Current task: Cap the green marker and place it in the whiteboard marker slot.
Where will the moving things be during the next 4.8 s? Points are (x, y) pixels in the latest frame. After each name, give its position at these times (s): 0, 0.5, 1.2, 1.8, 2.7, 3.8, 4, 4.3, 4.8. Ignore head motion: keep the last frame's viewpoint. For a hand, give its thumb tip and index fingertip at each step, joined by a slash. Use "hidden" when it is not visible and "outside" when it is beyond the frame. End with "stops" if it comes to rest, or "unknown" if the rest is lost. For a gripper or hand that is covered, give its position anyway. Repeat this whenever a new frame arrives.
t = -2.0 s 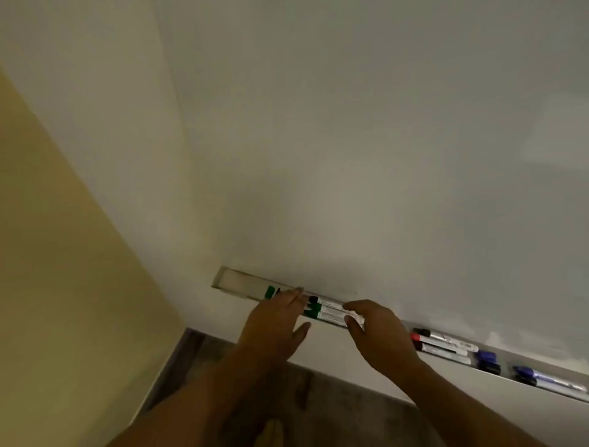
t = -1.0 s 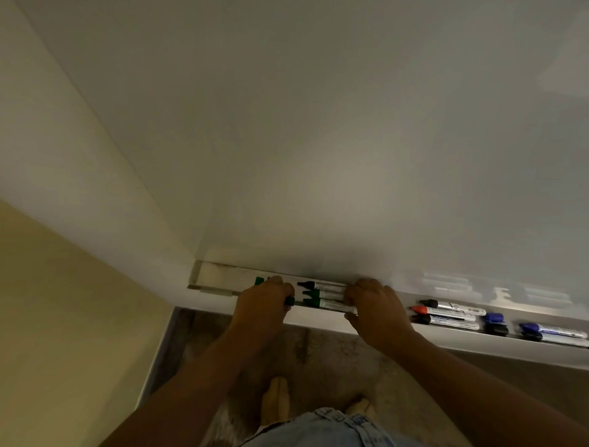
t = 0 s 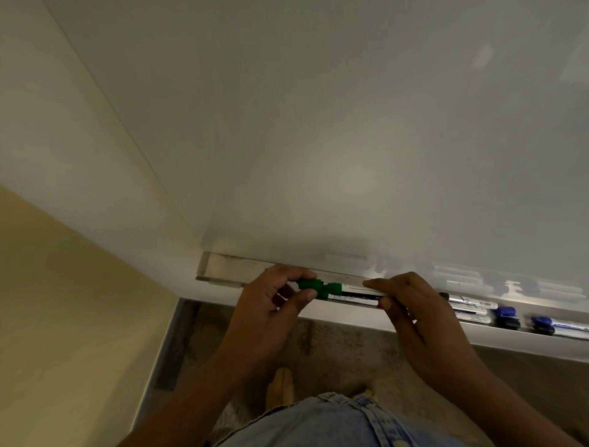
green marker: (357, 292) (371, 311) (344, 293) (335, 290) stops
green marker cap: (311, 286) (353, 314) (312, 288) (308, 285) stops
green marker: (350, 300) (350, 300) (350, 300) (350, 300) (346, 300) (346, 297) (351, 292) (356, 292) (361, 295)
green marker cap: (267, 273) (267, 273) (267, 273) hidden hidden (244, 272) (261, 269) (289, 277) (310, 287)
left hand: (311, 292)/(317, 278) (347, 318)/(350, 303) (311, 289)/(312, 276) (294, 282)/(290, 271) (289, 276)/(282, 276) (250, 272)/(246, 261) (268, 275)/(264, 260) (292, 286)/(292, 259) (298, 290)/(309, 276)
right hand: (384, 297)/(364, 279) (330, 316)/(367, 327) (363, 309)/(367, 285) (357, 311)/(356, 290) (356, 304)/(353, 293) (356, 305)/(353, 293) (357, 304)/(356, 290) (373, 305)/(364, 285) (383, 306)/(368, 284)

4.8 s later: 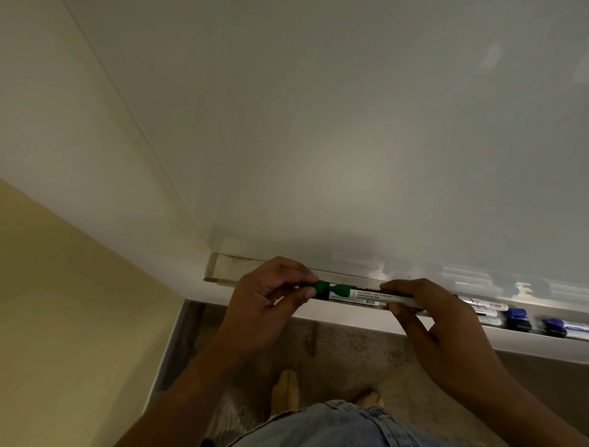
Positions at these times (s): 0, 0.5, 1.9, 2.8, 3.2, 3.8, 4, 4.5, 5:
green marker: (374, 296) (384, 318) (342, 287) stops
green marker cap: (321, 288) (356, 317) (311, 281) stops
black marker: (352, 300) (352, 300) (348, 298) (355, 289) (357, 293) (372, 314) (375, 321) (381, 316) (379, 310)
black marker cap: (291, 282) (291, 282) (291, 281) (290, 281) (302, 279) (334, 306) (345, 320) (355, 313) (352, 305)
left hand: (309, 291)/(320, 276) (357, 321)/(356, 295) (297, 282)/(287, 265) (288, 286)/(292, 266) (299, 291)/(300, 270) (335, 313)/(337, 288) (352, 322)/(355, 299) (353, 319)/(357, 292) (347, 309)/(352, 289)
right hand: (396, 307)/(380, 285) (351, 329)/(372, 327) (371, 319)/(368, 299) (388, 303)/(374, 285) (402, 309)/(383, 283) (359, 318)/(353, 307) (343, 326)/(373, 334) (343, 317)/(380, 334) (350, 311)/(371, 322)

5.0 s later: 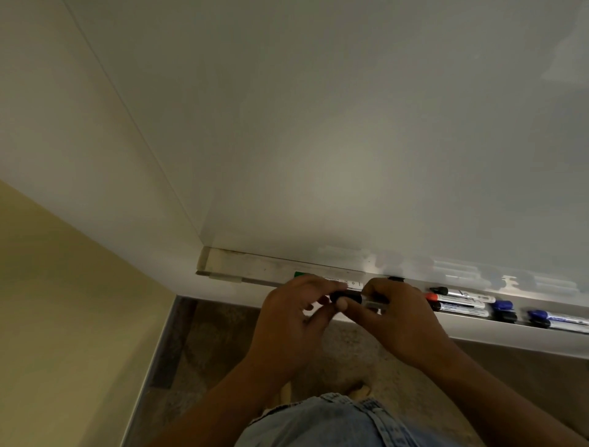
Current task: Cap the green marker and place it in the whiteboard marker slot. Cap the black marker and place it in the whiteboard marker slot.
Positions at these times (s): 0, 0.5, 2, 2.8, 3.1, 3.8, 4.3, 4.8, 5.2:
black marker: (371, 300) (332, 270) (316, 270) stops
black marker cap: (344, 296) (303, 265) (289, 264) stops
black marker: (460, 309) (460, 309) (460, 309) (477, 307) (492, 310) outside outside outside (550, 287)
black marker cap: hidden hidden (408, 297) (423, 296) (440, 296) (537, 283) (566, 305) (572, 299) (488, 288)
left hand: (340, 300)/(345, 280) (300, 269)/(301, 255) (392, 314)/(388, 288) (411, 296)/(410, 290) (423, 298)/(419, 287) (469, 289)/(485, 274) (498, 316)/(502, 301) (495, 319)/(496, 299) (430, 298)/(432, 285)
right hand: (343, 301)/(363, 313) (359, 290)/(362, 276) (463, 317)/(465, 298) (465, 322)/(459, 304) (472, 319)/(475, 311) (556, 299)/(534, 287) (513, 320)/(510, 325) (494, 314)/(506, 328) (477, 306)/(485, 293)

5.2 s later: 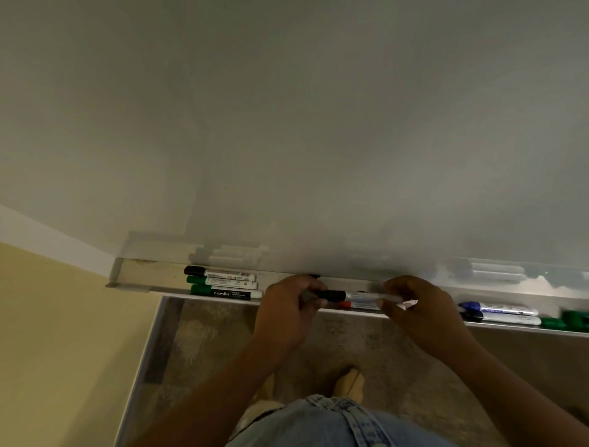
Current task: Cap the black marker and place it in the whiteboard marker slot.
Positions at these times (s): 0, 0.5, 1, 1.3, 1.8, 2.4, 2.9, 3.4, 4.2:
black marker: (365, 297) (363, 286) (344, 291) stops
black marker cap: (331, 295) (330, 286) (319, 289) stops
red marker: (362, 305) (362, 305) (362, 304) (361, 305) (363, 294) (345, 300) (359, 331) (343, 319) (335, 301)
red marker cap: (295, 292) (295, 291) (295, 291) (297, 292) (301, 291) (310, 296) (348, 331) (311, 313) (303, 299)
left hand: (324, 299)/(326, 286) (327, 289)/(322, 274) (301, 288)/(292, 283) (300, 290)/(298, 288) (298, 297)/(301, 286) (306, 302)/(308, 285) (342, 342)/(342, 302) (310, 313)/(313, 300) (304, 300)/(303, 290)
right hand: (378, 305)/(384, 290) (391, 312)/(387, 299) (375, 313)/(369, 295) (373, 314)/(371, 298) (382, 308)/(372, 289) (368, 308)/(352, 285) (326, 337)/(365, 349) (340, 325)/(341, 311) (392, 311)/(383, 293)

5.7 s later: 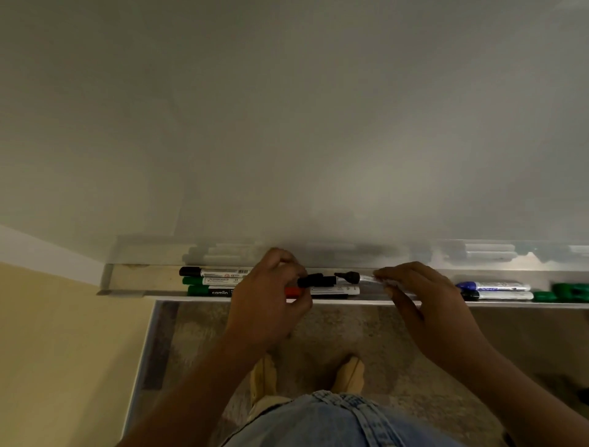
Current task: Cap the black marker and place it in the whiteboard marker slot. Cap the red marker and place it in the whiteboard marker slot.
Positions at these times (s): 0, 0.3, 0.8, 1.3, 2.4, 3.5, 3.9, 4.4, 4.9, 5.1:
black marker: (371, 279) (363, 282) (364, 306) (370, 313) (345, 283) (328, 282) stops
black marker cap: (316, 280) (310, 281) (330, 311) (350, 315) (314, 281) (298, 280) stops
left hand: (311, 289)/(308, 278) (303, 290)/(305, 273) (337, 319)/(339, 299) (339, 328)/(348, 300) (295, 286)/(284, 267) (294, 298)/(282, 273) (310, 318)/(311, 293) (426, 323)/(423, 297) (455, 305)/(446, 282) (435, 304)/(439, 284)
right hand: (390, 289)/(377, 274) (387, 290)/(369, 271) (329, 330)/(350, 314) (328, 321)/(372, 328) (368, 288)/(366, 279) (363, 299)/(365, 279) (366, 336)/(367, 320) (479, 321)/(478, 297) (497, 306)/(491, 288) (498, 305)/(486, 286)

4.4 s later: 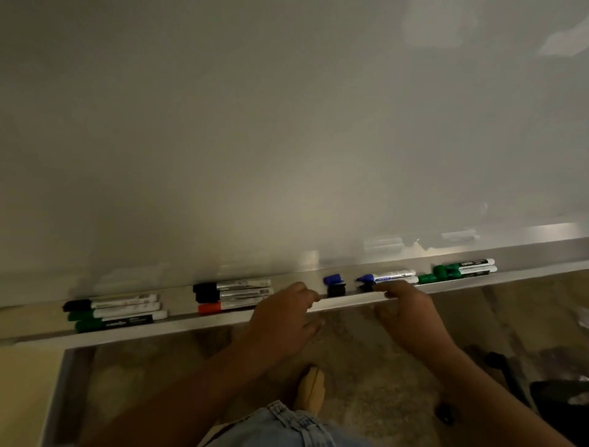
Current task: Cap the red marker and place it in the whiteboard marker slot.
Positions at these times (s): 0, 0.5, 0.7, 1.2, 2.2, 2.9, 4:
black marker: (396, 284) (396, 284) (387, 284) (390, 279) (378, 296) (358, 291) hidden
black marker cap: (336, 290) (340, 290) (342, 289) (340, 288) (358, 298) (330, 292) hidden
left hand: (326, 317)/(324, 294) (355, 297)/(347, 277) (340, 300)/(342, 280) (345, 291)/(341, 273) (354, 306)/(353, 279) (328, 291)/(328, 279) (322, 286)/(327, 285)
right hand: (374, 308)/(372, 286) (391, 293)/(386, 277) (392, 291)/(382, 276) (392, 285)/(384, 273) (345, 304)/(374, 310) (342, 306)/(346, 295) (400, 287)/(387, 276)

